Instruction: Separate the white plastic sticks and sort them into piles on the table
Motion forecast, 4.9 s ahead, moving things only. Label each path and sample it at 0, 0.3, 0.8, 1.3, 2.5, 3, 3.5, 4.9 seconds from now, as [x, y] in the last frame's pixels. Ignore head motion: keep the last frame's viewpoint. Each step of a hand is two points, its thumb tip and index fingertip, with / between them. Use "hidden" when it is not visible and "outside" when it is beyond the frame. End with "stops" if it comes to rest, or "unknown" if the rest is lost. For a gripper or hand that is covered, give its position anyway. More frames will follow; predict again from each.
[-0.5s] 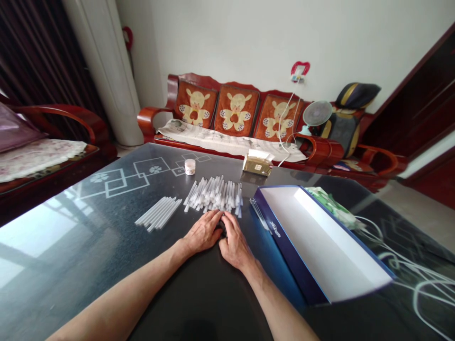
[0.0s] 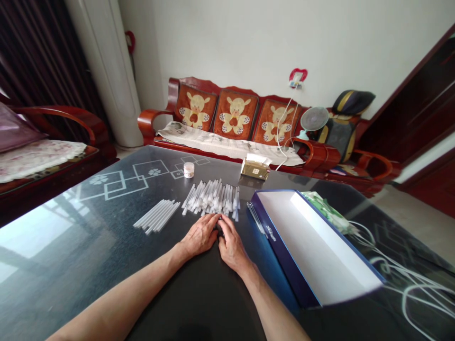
translucent white pen barrel: hidden hidden hidden [236, 203] [215, 214] [201, 225] [202, 222] [206, 208]
left hand: [214, 231]/[223, 216] [214, 228]/[221, 217] [208, 222]/[216, 217] [210, 222]/[216, 218] [218, 206]/[219, 202] [219, 229]/[221, 223] [220, 226]/[220, 223] [222, 212]/[221, 211]
right hand: [223, 238]/[216, 219] [222, 240]/[215, 220] [220, 240]/[211, 218] [241, 205]/[240, 203] [214, 236]/[214, 237] [228, 223]/[223, 225] [226, 222]/[224, 226] [228, 211]/[227, 208]

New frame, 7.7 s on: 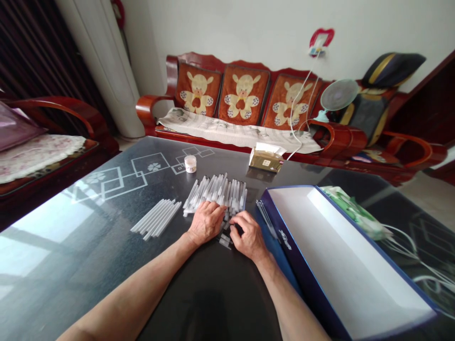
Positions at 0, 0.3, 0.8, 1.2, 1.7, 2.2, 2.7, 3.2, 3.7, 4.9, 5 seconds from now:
translucent white pen barrel: [206, 211] [207, 211] [204, 212] [206, 209] [204, 196] [214, 211] [222, 207] [222, 205] [222, 208] [151, 203] [152, 204]
thin blue pen refill: hidden hidden [238, 214] [243, 215] [258, 214] hidden hidden hidden hidden hidden hidden
small translucent pen cap: hidden hidden hidden hidden hidden hidden hidden hidden [236, 206] [243, 202] [250, 204]
left hand: [223, 213]/[227, 208] [226, 217]/[229, 212] [227, 216]/[226, 214] [223, 215]/[228, 208] [217, 204]/[226, 195] [201, 198]/[199, 196] [215, 204]/[212, 186] [228, 210]/[227, 207] [230, 210]/[227, 216] [163, 197]/[158, 204] [163, 197]/[159, 203]
right hand: [234, 227]/[229, 224] [235, 219]/[231, 214] [248, 215]/[247, 207] [245, 218]/[241, 218] [260, 221]/[262, 222] [232, 211]/[228, 214] [243, 206]/[242, 207] [237, 198]/[236, 206] [242, 200]/[239, 200] [243, 205]/[243, 199] [248, 206]/[250, 201]

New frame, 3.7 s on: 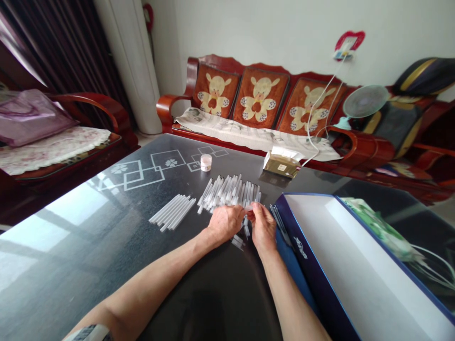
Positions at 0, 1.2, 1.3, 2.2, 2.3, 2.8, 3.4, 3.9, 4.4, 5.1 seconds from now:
translucent white pen barrel: [237, 208] [168, 197] [168, 198] hidden hidden hidden hidden hidden hidden hidden
translucent white pen barrel: hidden hidden hidden [257, 206] [256, 202] [257, 192] [229, 201] [220, 206] stops
small translucent pen cap: [251, 208] [258, 205] [264, 208] [259, 241] [259, 241] [259, 241] [259, 241] hidden hidden hidden
left hand: [245, 211]/[241, 218] [179, 193]/[174, 199] [179, 193]/[174, 198] [181, 192]/[179, 190] [189, 195]/[187, 192] [227, 202]/[227, 201] [230, 190]/[233, 192] [238, 214]/[237, 208] stops
right hand: [259, 203]/[254, 203] [258, 208]/[258, 203] [262, 210]/[265, 205] [258, 204]/[258, 203] [254, 200]/[257, 201] [256, 202]/[257, 198] [231, 219]/[228, 214] [246, 210]/[242, 210] stops

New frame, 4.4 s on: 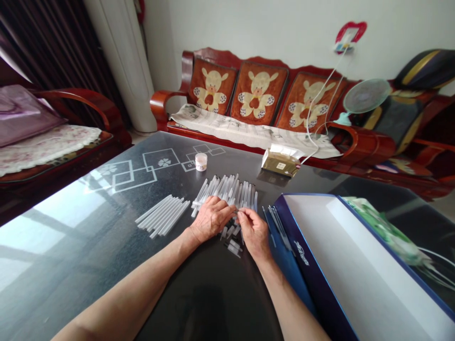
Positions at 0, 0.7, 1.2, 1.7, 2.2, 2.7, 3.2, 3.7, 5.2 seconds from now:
translucent white pen barrel: [215, 208] [213, 208] [213, 208] [214, 208] [213, 208] [213, 208] [209, 204] [211, 207] [213, 188]
thin blue pen refill: hidden hidden hidden hidden hidden hidden [235, 210] [234, 211] [267, 217]
left hand: [234, 215]/[235, 210] [233, 214]/[233, 210] [233, 214]/[233, 210] [234, 215]/[233, 210] [234, 215]/[233, 210] [234, 215]/[233, 210] [230, 211]/[230, 207] [230, 213]/[231, 209] [223, 205]/[236, 202]
right hand: [241, 214]/[238, 212] [240, 214]/[237, 212] [239, 216]/[237, 210] [239, 215]/[237, 210] [240, 214]/[237, 212] [239, 215]/[237, 212] [241, 215]/[238, 211] [238, 215]/[236, 211] [273, 219]/[269, 216]

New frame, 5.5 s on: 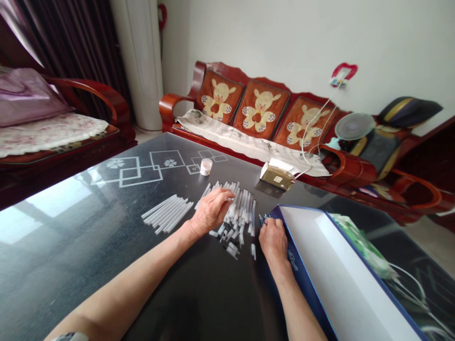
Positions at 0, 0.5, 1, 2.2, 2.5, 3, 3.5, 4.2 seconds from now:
translucent white pen barrel: [223, 197] [239, 206] [237, 218] [216, 204] [169, 189] [159, 195] hidden hidden
left hand: [230, 202]/[236, 197] [231, 204]/[230, 202] [240, 219]/[237, 218] [224, 203]/[225, 207] [177, 187]/[176, 192] [171, 189]/[170, 192] [221, 197]/[224, 195] [229, 205]/[233, 203]
right hand: [267, 224]/[264, 222] [259, 210]/[259, 212] [249, 215]/[248, 215] [252, 221]/[249, 219] [249, 222]/[246, 219] [230, 231]/[227, 227] [256, 223]/[254, 218] [255, 224]/[254, 219]

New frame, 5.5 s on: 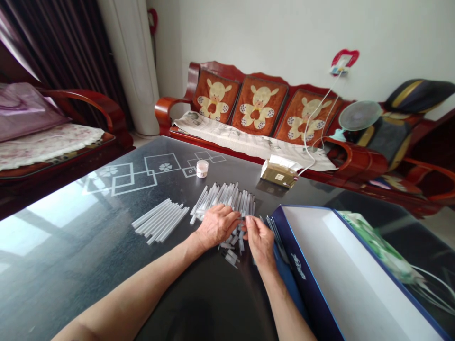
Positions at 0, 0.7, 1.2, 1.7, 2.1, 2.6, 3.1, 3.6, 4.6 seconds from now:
translucent white pen barrel: [223, 216] [220, 218] [219, 218] [219, 218] [219, 218] [214, 216] [213, 214] [210, 214] [216, 199]
thin blue pen refill: hidden hidden hidden hidden hidden hidden [238, 219] [251, 217] [265, 227]
left hand: [240, 221]/[239, 217] [238, 222]/[237, 219] [238, 222]/[236, 219] [239, 223]/[236, 219] [238, 223]/[236, 219] [235, 220]/[232, 219] [235, 221]/[232, 218] [235, 219]/[233, 216] [230, 209]/[239, 201]
right hand: [248, 216]/[245, 217] [241, 221]/[241, 218] [242, 221]/[242, 217] [242, 221]/[242, 218] [242, 221]/[242, 218] [246, 220]/[245, 218] [240, 225]/[240, 220] [264, 218]/[261, 216] [268, 230]/[268, 225]

